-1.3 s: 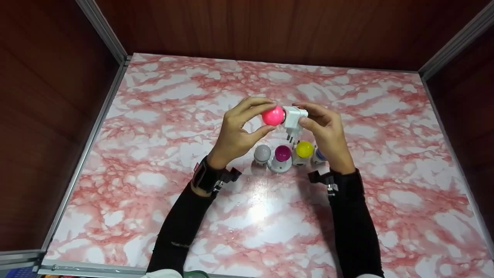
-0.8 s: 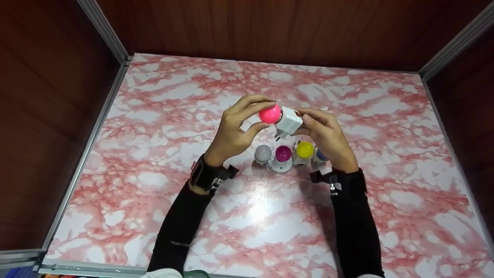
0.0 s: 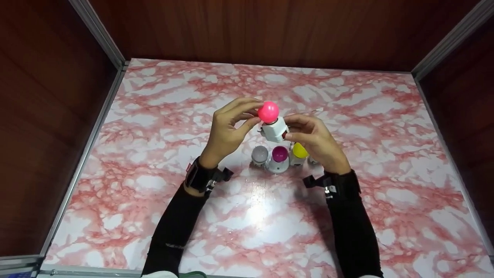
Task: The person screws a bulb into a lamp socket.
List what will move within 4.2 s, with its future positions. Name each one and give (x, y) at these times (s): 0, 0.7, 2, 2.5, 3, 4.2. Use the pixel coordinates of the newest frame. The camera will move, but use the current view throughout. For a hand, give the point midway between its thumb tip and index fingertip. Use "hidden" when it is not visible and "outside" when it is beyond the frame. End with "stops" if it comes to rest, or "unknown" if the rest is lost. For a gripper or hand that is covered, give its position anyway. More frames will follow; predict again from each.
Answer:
pink bulb in white plug socket: (272, 121) (258, 128) (236, 153) (228, 158) (228, 160) (229, 163)
left hand: (267, 110) (254, 115) (235, 147) (228, 152) (230, 153) (228, 160)
right hand: (286, 126) (270, 130) (245, 155) (236, 159) (237, 162) (248, 176)

